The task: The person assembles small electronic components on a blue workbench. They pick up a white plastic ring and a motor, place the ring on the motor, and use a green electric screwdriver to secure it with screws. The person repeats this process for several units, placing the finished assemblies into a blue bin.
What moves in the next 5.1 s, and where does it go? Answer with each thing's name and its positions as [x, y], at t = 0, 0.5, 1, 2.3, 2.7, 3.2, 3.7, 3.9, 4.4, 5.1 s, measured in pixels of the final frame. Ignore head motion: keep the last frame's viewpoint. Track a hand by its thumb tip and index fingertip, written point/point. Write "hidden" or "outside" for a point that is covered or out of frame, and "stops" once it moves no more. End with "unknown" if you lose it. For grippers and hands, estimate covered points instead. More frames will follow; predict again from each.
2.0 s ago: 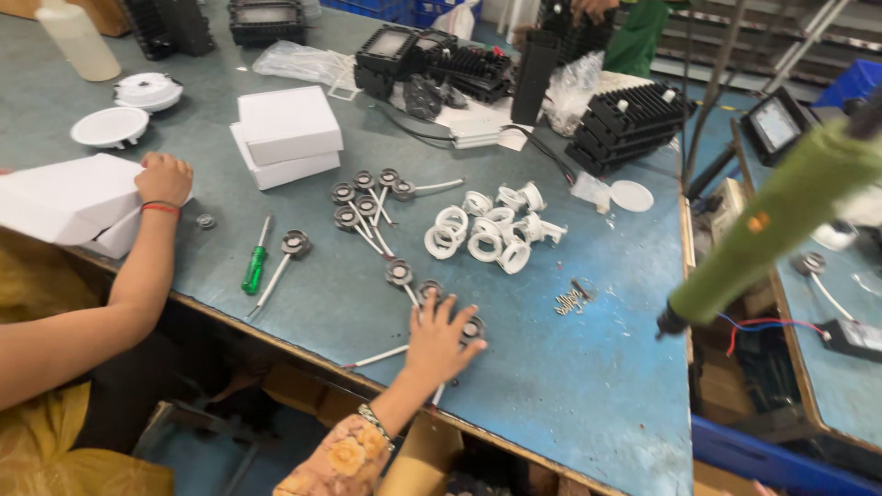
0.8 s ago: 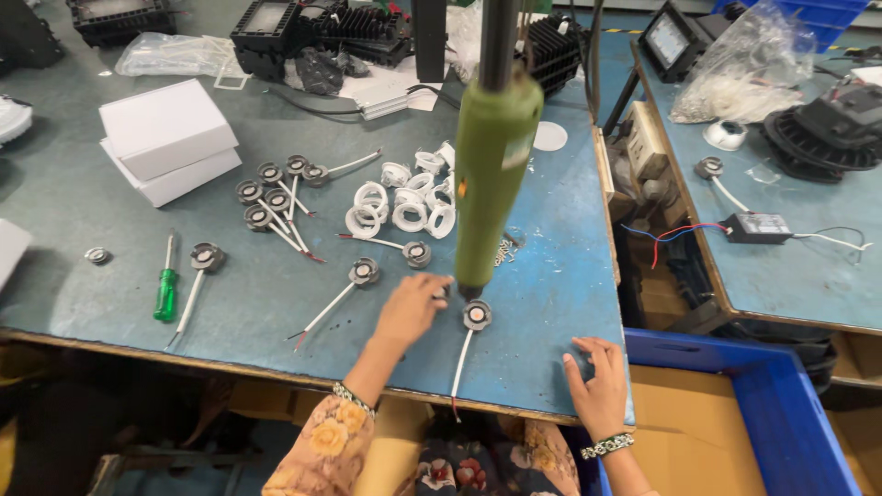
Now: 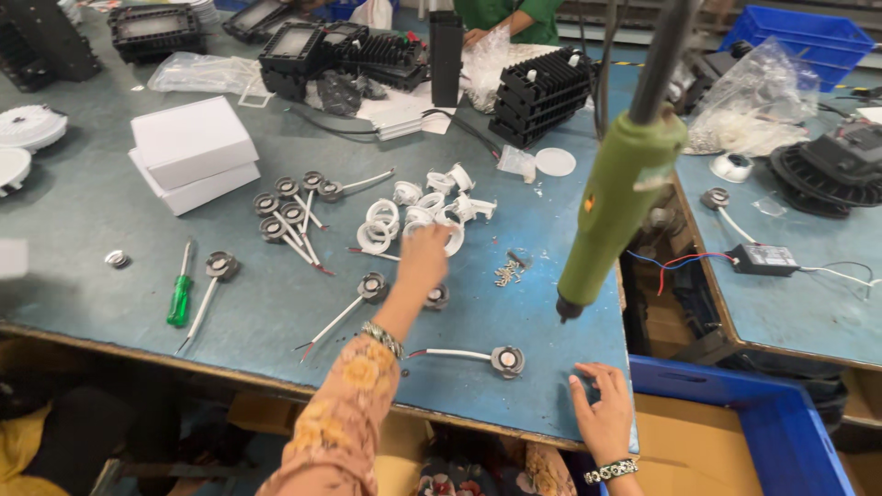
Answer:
white plastic ring: [449, 238] [444, 250] [506, 351] [504, 360] [510, 351] [507, 355] stops
left hand: [449, 257]/[460, 234] [444, 264]/[453, 238] [517, 385]/[516, 327] [502, 381]/[519, 329] [497, 350]/[505, 306] [504, 304]/[514, 301] [513, 311]/[515, 299] [506, 307]/[514, 305] [496, 314]/[507, 310] [493, 318]/[505, 314]
right hand: [574, 380]/[579, 367] [576, 379]/[580, 369] [570, 380]/[576, 370] [524, 317]/[506, 317] [536, 307]/[515, 308] [520, 317]/[514, 304] [514, 315]/[516, 300] [514, 316]/[513, 304] [522, 326]/[513, 303] [522, 323]/[513, 305]

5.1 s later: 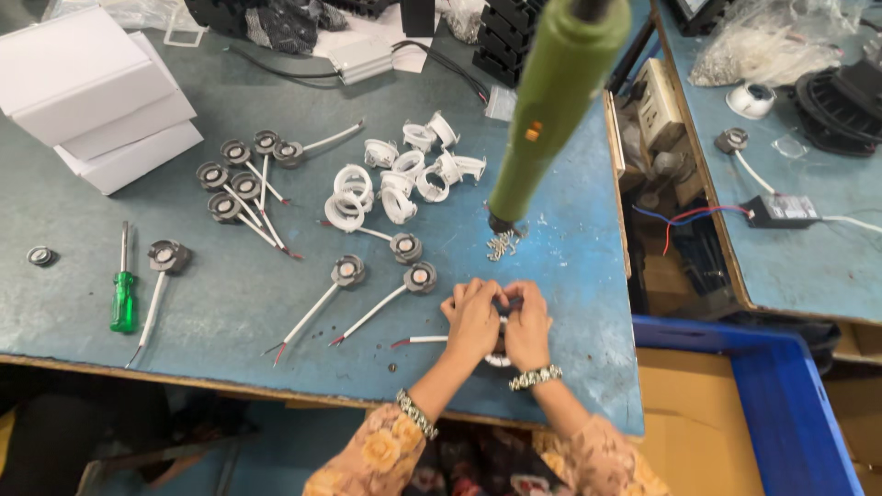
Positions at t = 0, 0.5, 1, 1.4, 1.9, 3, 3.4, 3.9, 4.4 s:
gray motor with white wire: [499, 344] [501, 334] [499, 363] [496, 375] stops
white plastic ring: [499, 347] [501, 329] [499, 347] [496, 359] [500, 360] [491, 356] [496, 359] stops
left hand: [488, 307]/[501, 302] [478, 298]/[477, 278] [493, 373]/[488, 335] [492, 399]/[487, 341] [492, 387]/[492, 345] [499, 385]/[496, 346] [503, 387]/[497, 349] stops
right hand: [520, 310]/[510, 291] [535, 329]/[535, 304] [518, 372]/[521, 337] [496, 396]/[505, 341] [501, 389]/[506, 345] [525, 269]/[529, 268] [513, 254]/[518, 255] [506, 255]/[516, 253] [512, 260]/[512, 253]

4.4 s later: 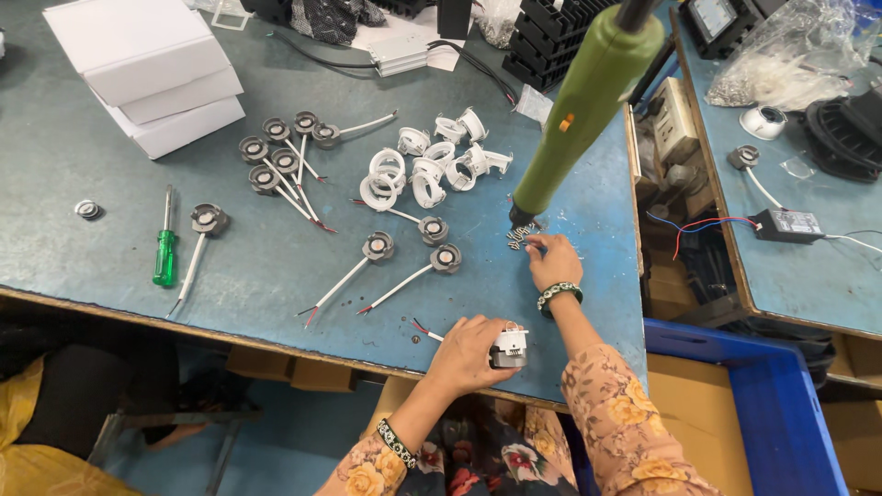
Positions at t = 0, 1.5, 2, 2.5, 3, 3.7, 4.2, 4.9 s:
green electric screwdriver: [582, 113] [582, 113] [582, 113] [583, 171] [632, 291] [624, 306] [617, 295] [606, 284]
small metal screw: [528, 244] [511, 345] [511, 348] hidden hidden hidden hidden hidden
left hand: [515, 369]/[512, 331] [519, 372]/[509, 333] [517, 372]/[514, 330] [530, 374]/[520, 310] [525, 365]/[525, 323] [527, 364]/[529, 324] [528, 361]/[529, 321] [525, 360]/[522, 315]
right hand: [529, 248]/[530, 241] [518, 347]/[519, 341] [528, 325]/[533, 303] [571, 166]/[596, 113] [629, 316]/[623, 245] [643, 344]/[613, 272] [658, 337]/[592, 275] [637, 319]/[583, 265]

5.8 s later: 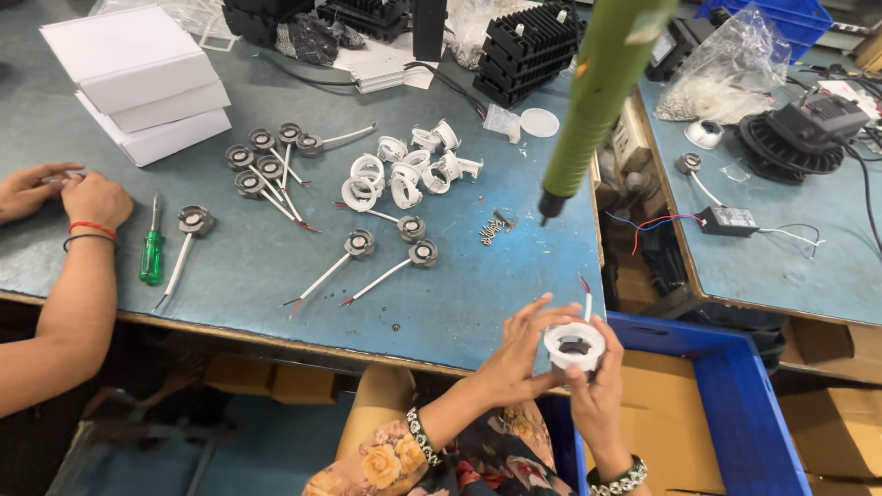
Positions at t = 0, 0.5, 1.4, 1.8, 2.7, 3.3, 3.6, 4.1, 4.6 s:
green electric screwdriver: [601, 90] [601, 90] [601, 90] [601, 90] [601, 90] [601, 90] [601, 90] [601, 90] [537, 124]
gray motor with white wire: [573, 353] [513, 337] [499, 337] stops
white plastic ring: [573, 344] [513, 323] [498, 323] stops
small metal screw: hidden hidden hidden hidden [502, 242] [510, 327] [503, 326] [505, 326] hidden
left hand: [566, 378]/[567, 317] [512, 348]/[511, 310] [513, 347]/[506, 300] [510, 352]/[503, 305] [514, 348]/[507, 306] [511, 346]/[503, 305] [511, 345]/[504, 308] [513, 346]/[505, 310] [515, 351]/[508, 313]
right hand: [578, 368]/[597, 321] [510, 349]/[526, 301] [504, 347]/[514, 314] [527, 258]/[524, 249] [513, 250]/[505, 244] [517, 329]/[516, 321] [510, 331]/[508, 322] [515, 328]/[513, 316] [508, 126]/[556, 83]

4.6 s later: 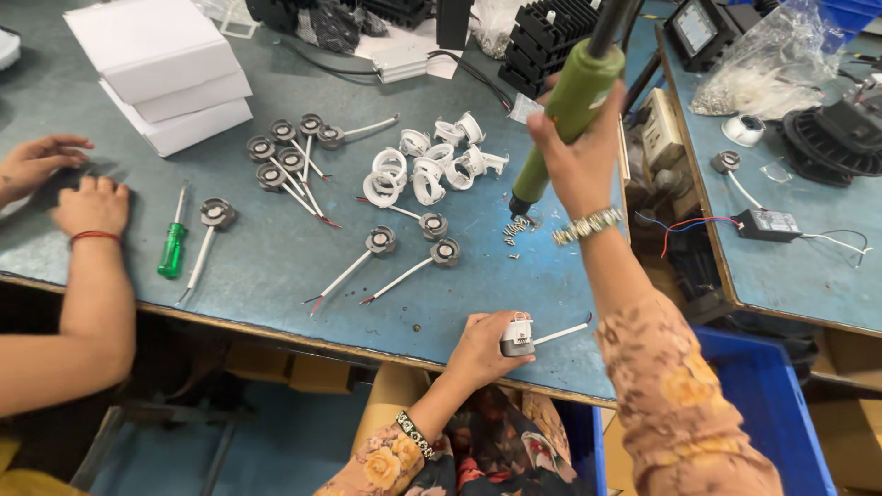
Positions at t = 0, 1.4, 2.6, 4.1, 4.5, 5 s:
green electric screwdriver: [565, 121] [641, 307] [607, 285] [582, 120] stops
gray motor with white wire: [517, 347] [514, 342] [512, 340] [572, 365] outside outside
white plastic ring: [518, 331] [515, 327] [513, 326] [570, 365] outside outside
left hand: [530, 361]/[524, 320] [529, 355]/[523, 319] [528, 351]/[523, 317] [481, 331]/[477, 315] [463, 331]/[455, 319] [462, 332]/[456, 321]
right hand: [535, 125]/[590, 76] [683, 351]/[612, 297] [677, 332]/[578, 293] [557, 383]/[581, 342] outside outside

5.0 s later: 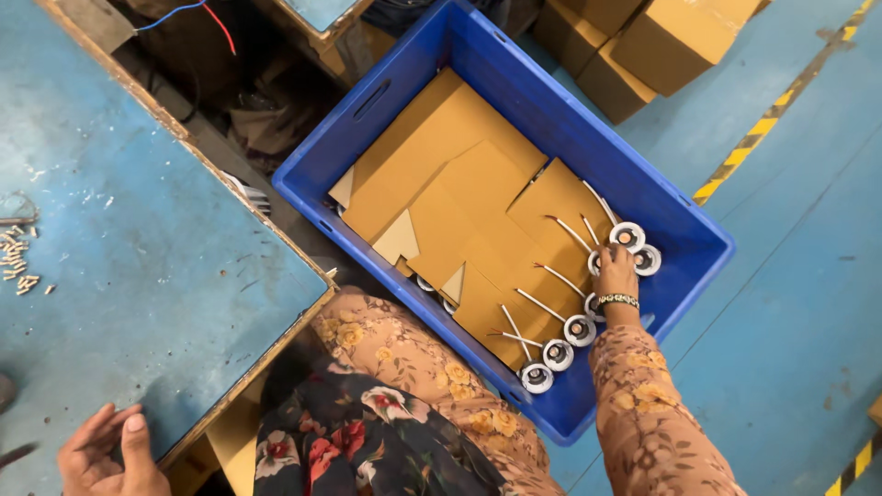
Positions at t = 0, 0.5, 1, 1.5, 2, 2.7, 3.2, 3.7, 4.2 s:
gray motor with white wire: outside outside outside [57, 423] stops
white plastic ring: outside outside outside outside outside [30, 423] [40, 399] [48, 393] [123, 363]
left hand: [135, 424]/[115, 424] [91, 458]/[65, 451] outside outside outside outside [41, 446]/outside [58, 429]/outside [127, 409]/[45, 365]
right hand: [596, 272]/[595, 245] [535, 249]/[558, 221] [348, 229]/[344, 215] [199, 337]/[194, 331] [192, 343]/[189, 336] [192, 352]/[190, 347] [188, 361]/[186, 355] [189, 354]/[188, 347] [182, 356]/[181, 349]

